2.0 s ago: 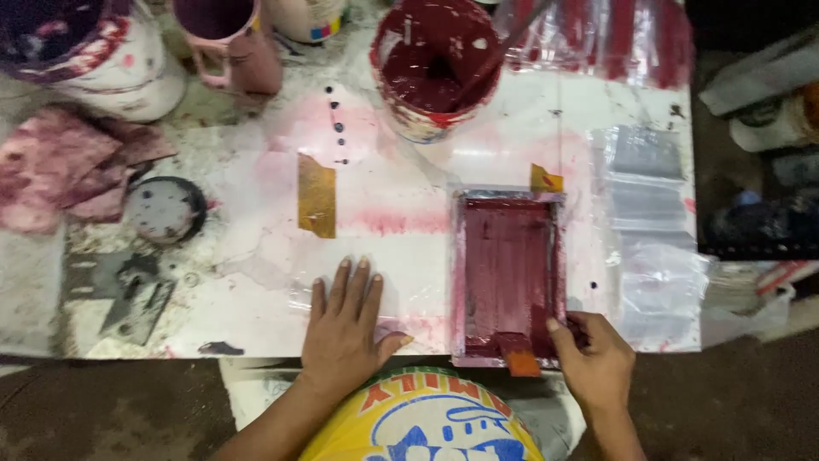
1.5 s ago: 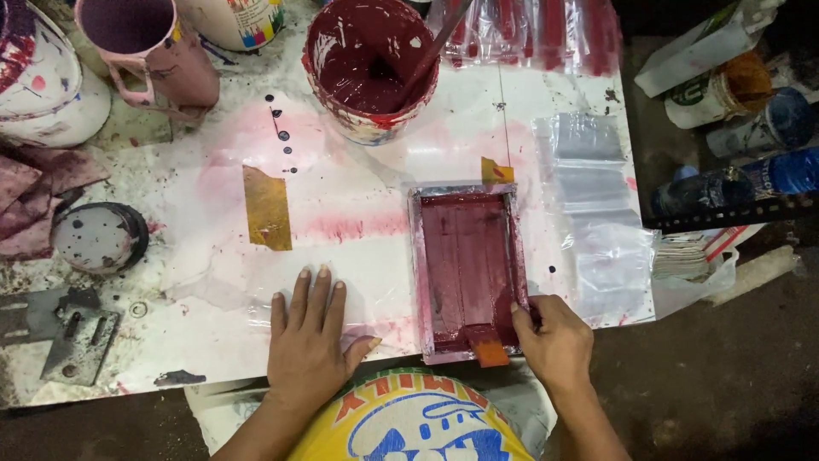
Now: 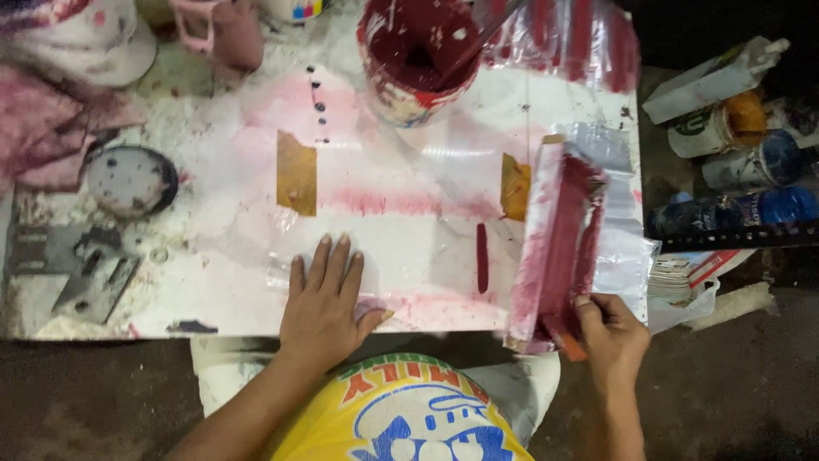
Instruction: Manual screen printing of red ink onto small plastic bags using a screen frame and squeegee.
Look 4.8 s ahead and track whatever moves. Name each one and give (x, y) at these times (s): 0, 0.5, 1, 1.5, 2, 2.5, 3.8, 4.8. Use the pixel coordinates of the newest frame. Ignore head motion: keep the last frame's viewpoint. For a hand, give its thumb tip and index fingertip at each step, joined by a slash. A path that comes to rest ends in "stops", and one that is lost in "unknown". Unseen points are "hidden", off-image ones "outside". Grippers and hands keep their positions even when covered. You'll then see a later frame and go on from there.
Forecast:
red-inked screen printing frame: (558, 247) (477, 257) (440, 266) (432, 268) (421, 252) stops
small orange squeegee: (566, 341) (491, 352) (451, 367) (454, 375) (468, 352) stops
left hand: (389, 310)/(359, 255) (398, 318)/(380, 278) (399, 307)/(378, 283) (381, 301)/(364, 285) (368, 288)/(354, 275) (370, 285)/(357, 272) (377, 283)/(364, 271) (380, 284)/(366, 271)
right hand: (584, 300)/(580, 298) (524, 304)/(526, 304) (490, 305)/(494, 314) (483, 313)/(489, 324) (488, 357)/(486, 331) (477, 347)/(485, 326) stops

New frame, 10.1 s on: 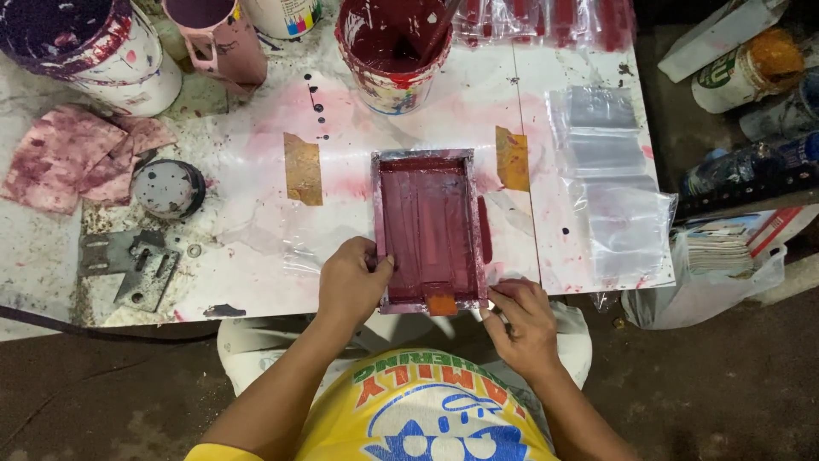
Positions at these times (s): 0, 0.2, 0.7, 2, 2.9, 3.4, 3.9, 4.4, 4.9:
left hand: (390, 261)/(377, 255) (389, 259)/(376, 255) (381, 258)/(365, 231) (385, 259)/(382, 233) (384, 259)/(378, 231) (385, 265)/(380, 231) (385, 256)/(378, 226) (377, 260)/(360, 228) (351, 250)/(341, 227)
right hand: (481, 304)/(483, 295) (481, 306)/(485, 295) (501, 297)/(507, 275) (493, 323)/(486, 280) (489, 313)/(485, 275) (488, 313)/(486, 275) (485, 305)/(481, 268) (533, 301)/(535, 273) (548, 325)/(535, 326)

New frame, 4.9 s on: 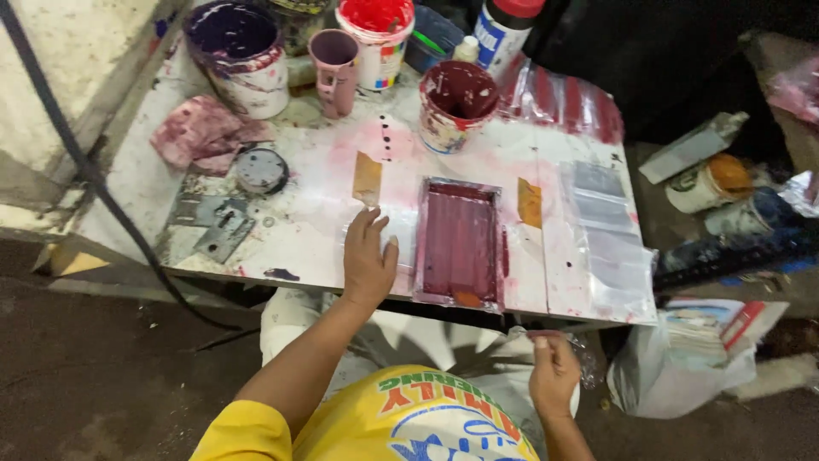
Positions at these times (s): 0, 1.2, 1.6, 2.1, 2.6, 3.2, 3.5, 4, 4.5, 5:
small orange squeegee: (466, 296) (462, 297) (467, 294) (464, 278) (479, 213) (467, 200) (472, 198) (471, 193) (462, 224) (476, 217)
left hand: (390, 238)/(385, 220) (437, 295)/(424, 248) (436, 297)/(423, 251) (431, 296)/(424, 253) (432, 297)/(424, 254) (430, 293)/(423, 256) (429, 293)/(423, 256) (428, 295)/(424, 252) stops
right hand: (542, 338)/(530, 339) (463, 307)/(463, 296) (465, 293)/(466, 293) (470, 266)/(475, 277) (481, 208)/(487, 201) (464, 203)/(471, 197) (471, 198)/(476, 192) (470, 196)/(471, 190) (459, 221)/(463, 223) (477, 219)/(483, 215)

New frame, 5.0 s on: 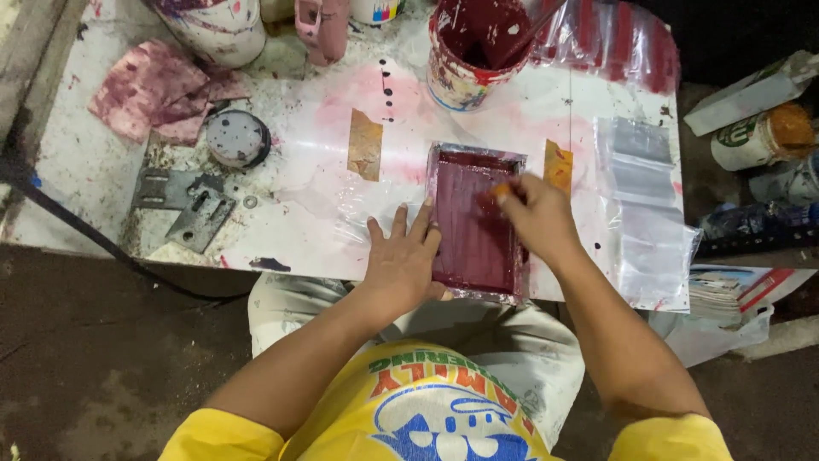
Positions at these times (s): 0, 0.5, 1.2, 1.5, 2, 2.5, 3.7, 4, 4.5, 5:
small orange squeegee: (496, 195) (493, 179) (489, 163) (482, 184) (496, 213) (491, 170) (462, 161) (468, 270) (490, 170) (499, 170)
right hand: (498, 199)/(504, 192) (488, 184)/(494, 171) (491, 161)/(490, 160) (479, 182)/(489, 186) (497, 216)/(502, 212) (490, 171)/(496, 164) (466, 161)/(468, 163) (471, 269)/(474, 277) (486, 178)/(492, 169) (503, 173)/(510, 157)

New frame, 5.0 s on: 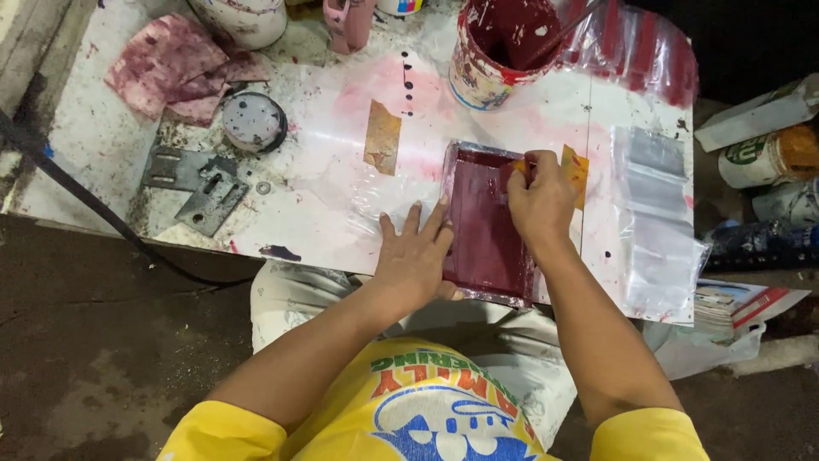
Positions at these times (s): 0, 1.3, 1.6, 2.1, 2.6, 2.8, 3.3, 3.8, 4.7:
small orange squeegee: (516, 172) (467, 222) (461, 272) (519, 171) (511, 166) (512, 160) (506, 172) (501, 243) (501, 265)
left hand: (455, 293)/(449, 230) (458, 294)/(451, 202) (456, 297)/(450, 205) (457, 298)/(451, 208) (454, 296)/(451, 209) (453, 295)/(451, 214) (453, 295)/(450, 221) stops
right hand: (519, 175)/(528, 159) (466, 226)/(476, 230) (463, 273)/(467, 277) (523, 170)/(533, 164) (513, 172)/(515, 157) (516, 161)/(514, 159) (504, 172)/(504, 170) (498, 240)/(506, 246) (496, 263)/(499, 264)

